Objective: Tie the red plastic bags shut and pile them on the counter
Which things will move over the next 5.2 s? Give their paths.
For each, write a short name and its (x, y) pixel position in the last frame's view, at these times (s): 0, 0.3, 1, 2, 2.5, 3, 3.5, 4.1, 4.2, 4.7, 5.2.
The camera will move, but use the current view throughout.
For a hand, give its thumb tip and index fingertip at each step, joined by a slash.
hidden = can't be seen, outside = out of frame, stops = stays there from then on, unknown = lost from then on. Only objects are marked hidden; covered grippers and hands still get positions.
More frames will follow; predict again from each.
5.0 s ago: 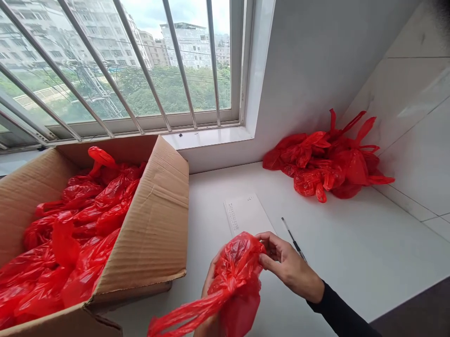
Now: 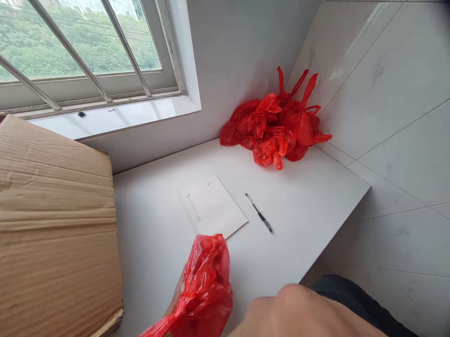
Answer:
knotted red plastic bag: hidden (205, 293) (210, 298) (215, 305) (216, 304) (216, 308) (218, 305) (219, 303) (220, 298) (215, 302) (215, 299)

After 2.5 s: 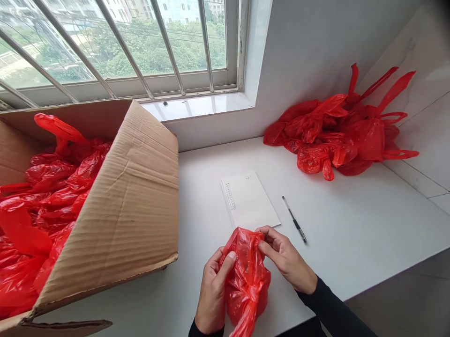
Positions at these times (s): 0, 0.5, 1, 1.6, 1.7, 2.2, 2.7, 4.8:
knotted red plastic bag: (246, 275) (245, 279) (247, 277) (248, 276) (250, 272) (244, 274) (245, 271) (240, 259)
left hand: (235, 254)/(240, 243) (238, 255)/(242, 245) (241, 258)/(246, 245) (239, 256)/(242, 240) (239, 260)/(239, 237) (236, 255)/(242, 249) (232, 252)/(238, 263) unknown
right hand: (259, 240)/(252, 239) (256, 247)/(251, 243) (256, 248)/(250, 235) (259, 239)/(251, 229) (262, 236)/(254, 227) (258, 241)/(250, 229) (260, 238)/(254, 233) (258, 246)/(249, 240)

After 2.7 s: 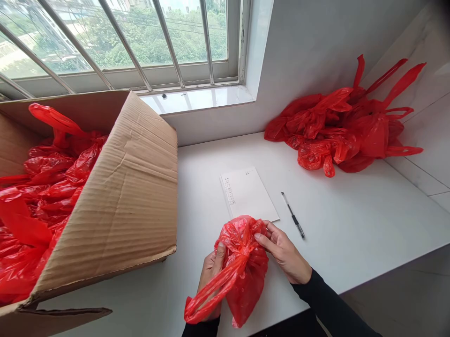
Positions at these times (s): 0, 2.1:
knotted red plastic bag: (242, 264) (238, 252)

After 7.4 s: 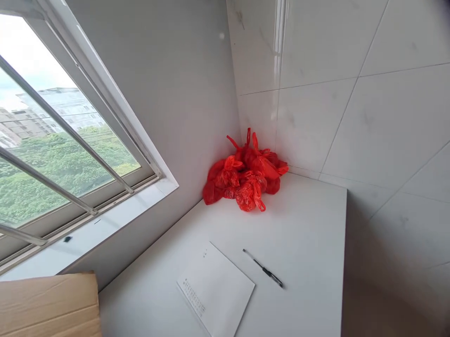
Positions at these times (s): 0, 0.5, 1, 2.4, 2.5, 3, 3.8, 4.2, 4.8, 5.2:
black and clear pen: (264, 269) (264, 269) (266, 277) (229, 308) (233, 307) (232, 305) (233, 304) (232, 304) (233, 301) (233, 300)
pen cap: (278, 282) (278, 282) (281, 285) outside stops

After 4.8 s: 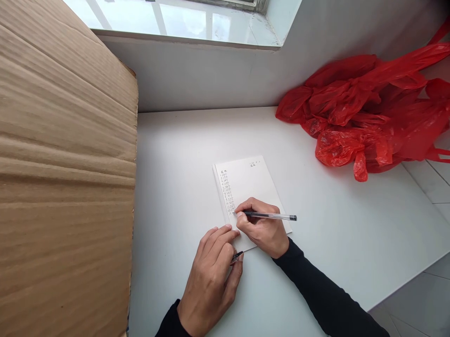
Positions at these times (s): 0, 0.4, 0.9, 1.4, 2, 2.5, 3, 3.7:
black and clear pen: (266, 215) (267, 215) (270, 215) (270, 214) (276, 216) (282, 228) (259, 226) (245, 234)
pen cap: (237, 256) (237, 257) (237, 257) (237, 257) (236, 256) (225, 242) (232, 248) (222, 260)
left hand: (234, 257)/(241, 259) (234, 257)/(242, 258) (234, 258)/(241, 260) (234, 257)/(240, 259) (234, 257)/(240, 258) (224, 251)/(230, 236) (230, 255)/(241, 243) (219, 266)/(237, 267)
right hand: (243, 215)/(238, 216) (244, 215)/(238, 215) (245, 214)/(240, 215) (246, 215)/(241, 215) (248, 214)/(244, 215) (257, 224)/(255, 233) (251, 228)/(234, 237) (234, 244)/(207, 249)

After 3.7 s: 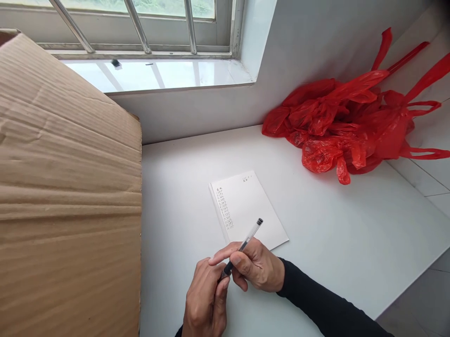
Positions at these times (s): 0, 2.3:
black and clear pen: (242, 247) (299, 223)
pen cap: (224, 274) (310, 248)
left hand: (222, 281)/(238, 280) (211, 268)/(209, 245)
right hand: (232, 257)/(209, 265) (267, 208)/(270, 191)

